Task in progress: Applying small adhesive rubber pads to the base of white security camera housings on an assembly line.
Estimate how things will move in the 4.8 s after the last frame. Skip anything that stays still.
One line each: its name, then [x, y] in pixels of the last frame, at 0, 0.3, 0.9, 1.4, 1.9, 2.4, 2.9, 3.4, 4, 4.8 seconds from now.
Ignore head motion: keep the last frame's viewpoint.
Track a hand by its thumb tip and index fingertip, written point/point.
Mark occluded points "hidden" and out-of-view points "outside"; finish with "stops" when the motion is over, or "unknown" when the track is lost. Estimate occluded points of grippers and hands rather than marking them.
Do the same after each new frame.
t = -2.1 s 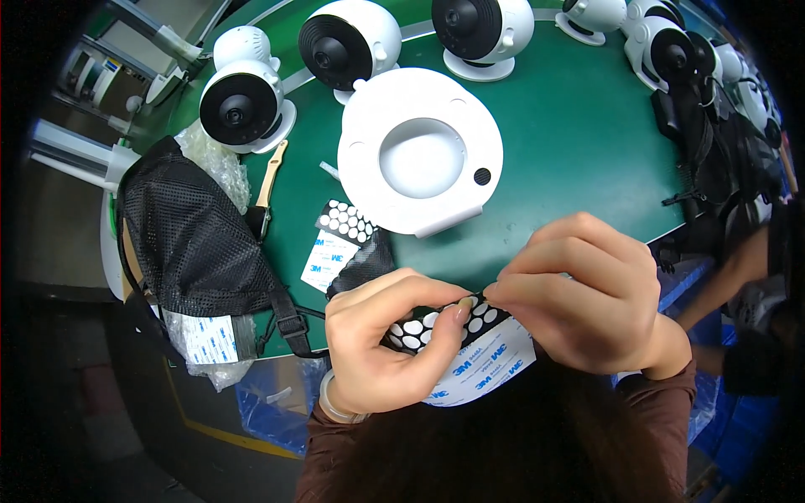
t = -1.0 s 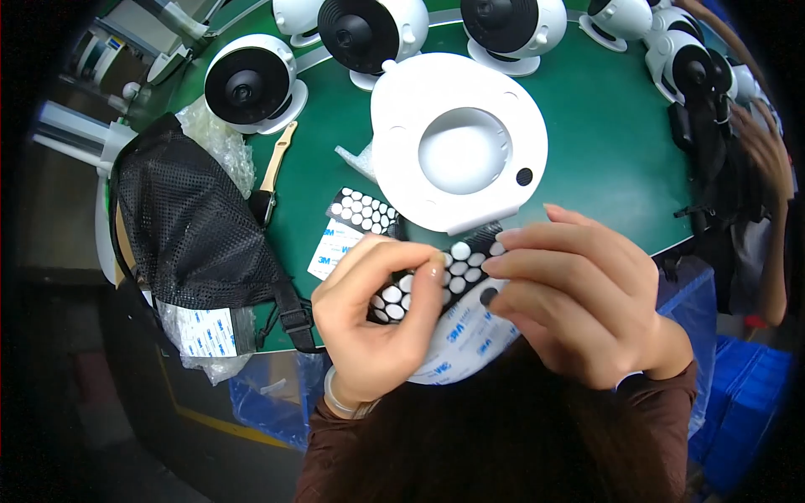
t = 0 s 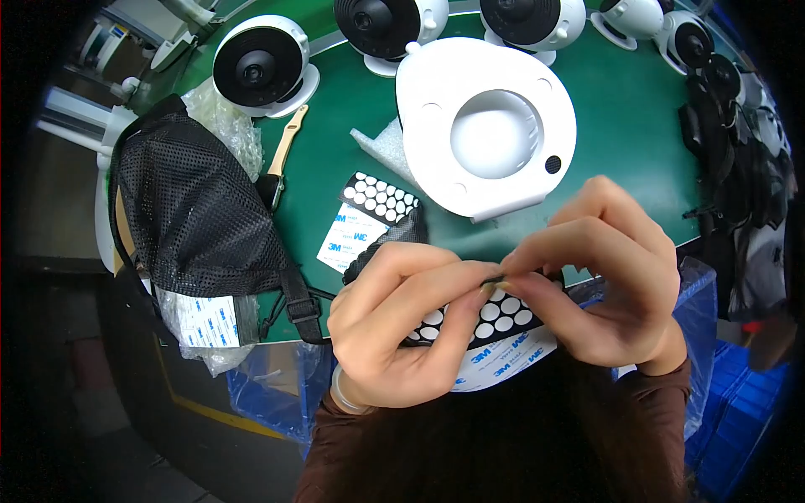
3M adhesive pad sheet: [491, 329] [478, 297] [479, 292] [478, 333] [496, 343] [503, 339] [503, 340] [468, 294] [488, 293] [531, 355]
small black rubber pad: [494, 223] [483, 214] [464, 198] [453, 201] stops
small black rubber pad: hidden hidden hidden hidden hidden hidden hidden [519, 297] [541, 100] [523, 95]
left hand: [469, 284]/[478, 263] [450, 241]/[439, 219] [454, 216]/[442, 208] [451, 280]/[454, 271] [486, 299]/[486, 288] [487, 301]/[493, 277] [486, 293]/[488, 278] [452, 256]/[454, 243] [464, 253]/[466, 232] [514, 375]/[511, 316]
right hand: [522, 278]/[533, 257] [526, 236]/[524, 226] [498, 191]/[501, 189] [540, 278]/[536, 243] [547, 291]/[546, 274] [551, 288]/[549, 267] [555, 283]/[550, 272] [554, 278]/[560, 264] [555, 95]/[558, 91] [601, 327]/[607, 306]

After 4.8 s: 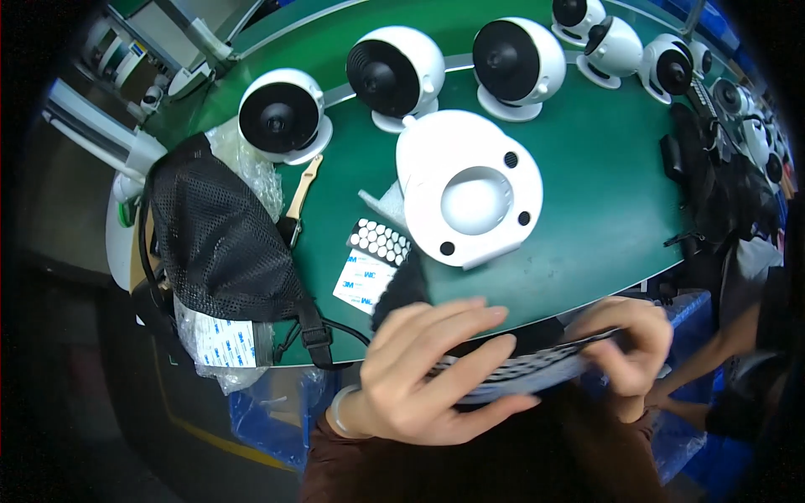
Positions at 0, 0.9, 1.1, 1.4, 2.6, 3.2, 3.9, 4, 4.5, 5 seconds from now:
3M adhesive pad sheet: [518, 368] [488, 391] [485, 385] [493, 349] [521, 345] [518, 344] [515, 340] [512, 341] [505, 336] [487, 306]
small black rubber pad: hidden hidden hidden hidden hidden hidden hidden hidden [487, 305] [448, 194]
left hand: [504, 386]/[499, 334] [429, 385]/[462, 389] [405, 358]/[467, 330] [473, 353]/[450, 323] [478, 331]/[486, 318] [472, 334]/[475, 324] [471, 323]/[476, 315] [469, 324]/[475, 315] [465, 319]/[470, 310] [456, 267]/[457, 262]
right hand: [580, 345]/[585, 328] [503, 386]/[470, 351] [494, 389]/[478, 372] [520, 362]/[511, 332] [517, 322]/[531, 310] [510, 325]/[523, 313] [509, 317]/[525, 306] [508, 318]/[523, 308] [516, 313]/[518, 300] [473, 184]/[482, 175]

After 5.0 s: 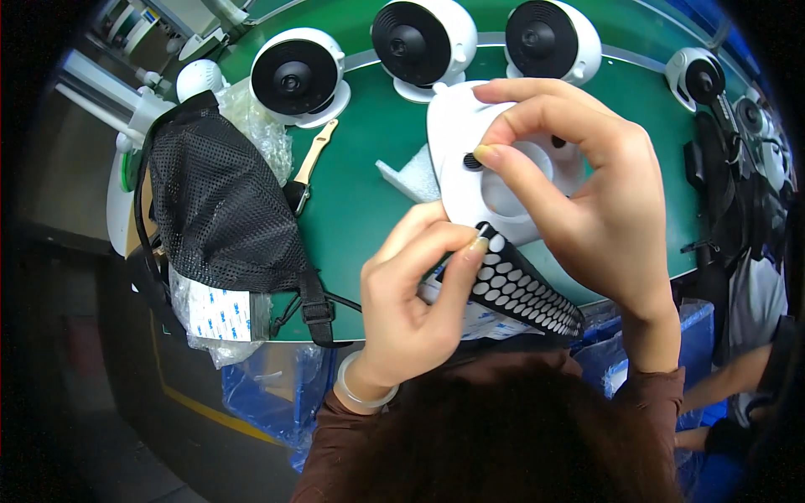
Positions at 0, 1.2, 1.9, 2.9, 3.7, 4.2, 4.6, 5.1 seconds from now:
white security camera housing: [497, 157] [471, 164] outside outside stops
white security camera housing: [552, 44] [552, 44] [552, 44] [552, 44] [553, 43] [665, 83] [689, 93] [689, 93]
white security camera housing: [423, 44] [423, 44] [423, 44] [423, 44] [423, 44] [423, 44] [438, 39] [635, 73]
3M adhesive pad sheet: [506, 292] [498, 288] [491, 315] [492, 311] [489, 314] [487, 322] [487, 321] [496, 326]
left hand: [474, 245]/[476, 239] [472, 250]/[469, 241] [447, 283]/[451, 283] [440, 266]/[442, 273] [435, 268]/[437, 266] [438, 282]/[441, 284] [436, 279]/[441, 282] [450, 304]/[450, 299]
right hand: [503, 152]/[512, 143] [501, 147]/[509, 115] [634, 3]/outside [604, 73]/[599, 66] [549, 63]/[557, 3] [652, 85]/[669, 36] [420, 69]/[432, 1] [531, 18]/outside

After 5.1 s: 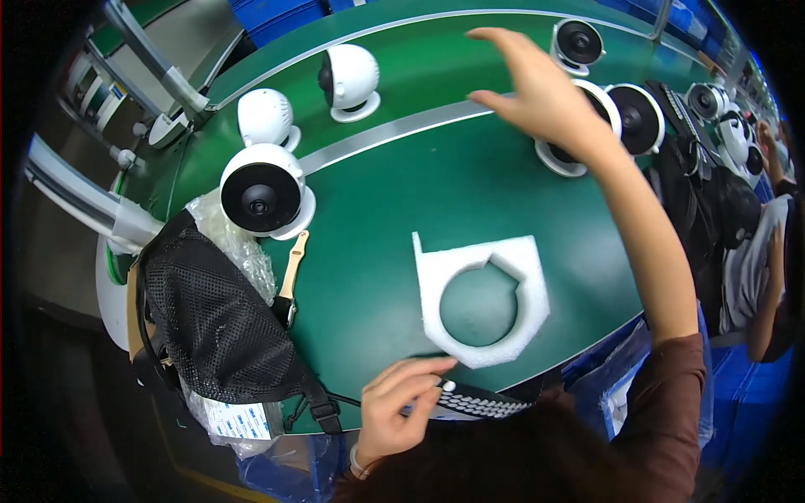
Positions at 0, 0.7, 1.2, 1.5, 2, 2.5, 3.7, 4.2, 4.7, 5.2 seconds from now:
white security camera housing: [350, 80] [381, 66] [476, 303] [476, 316] stops
3M adhesive pad sheet: [478, 402] [501, 405] [488, 409] [466, 410] [476, 413] [490, 414] [500, 422] [472, 412] [481, 402] [478, 407]
left hand: [436, 391]/[435, 388] [478, 406]/[475, 406] [459, 400]/[457, 396] [417, 403]/[418, 399] [447, 401]/[447, 396] [445, 398]/[446, 393] [469, 411]/[470, 407] [450, 403]/[447, 398] [467, 390]/[469, 379] [467, 390]/[469, 380]
right hand: [474, 95]/[473, 34] [378, 84]/[400, 22] [439, 306]/[461, 252] [512, 279]/[494, 223] [484, 403]/[490, 391] [496, 404]/[502, 400] [506, 406]/[516, 403] [508, 411]/[517, 409] [487, 366]/[488, 364] [480, 365]/[484, 365]

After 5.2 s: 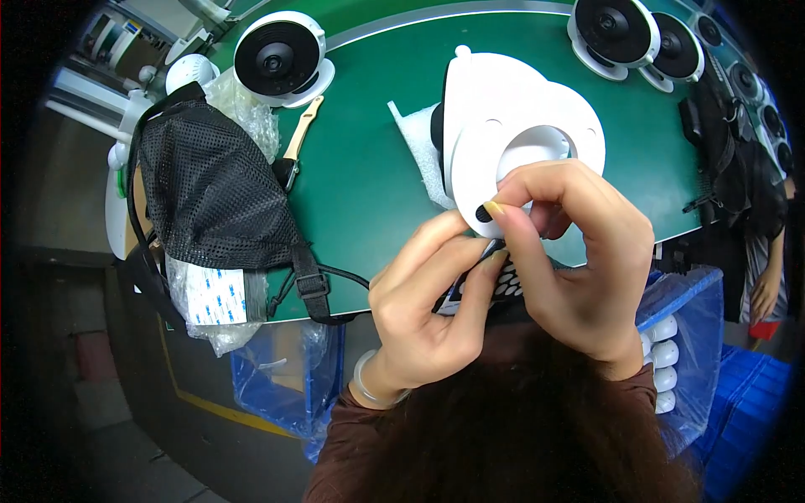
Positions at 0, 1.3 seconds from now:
3M adhesive pad sheet: [498, 279] [488, 305]
left hand: [486, 257]/[490, 236] [450, 287]/[449, 273]
right hand: [506, 209]/[513, 202] [512, 287]/[527, 272]

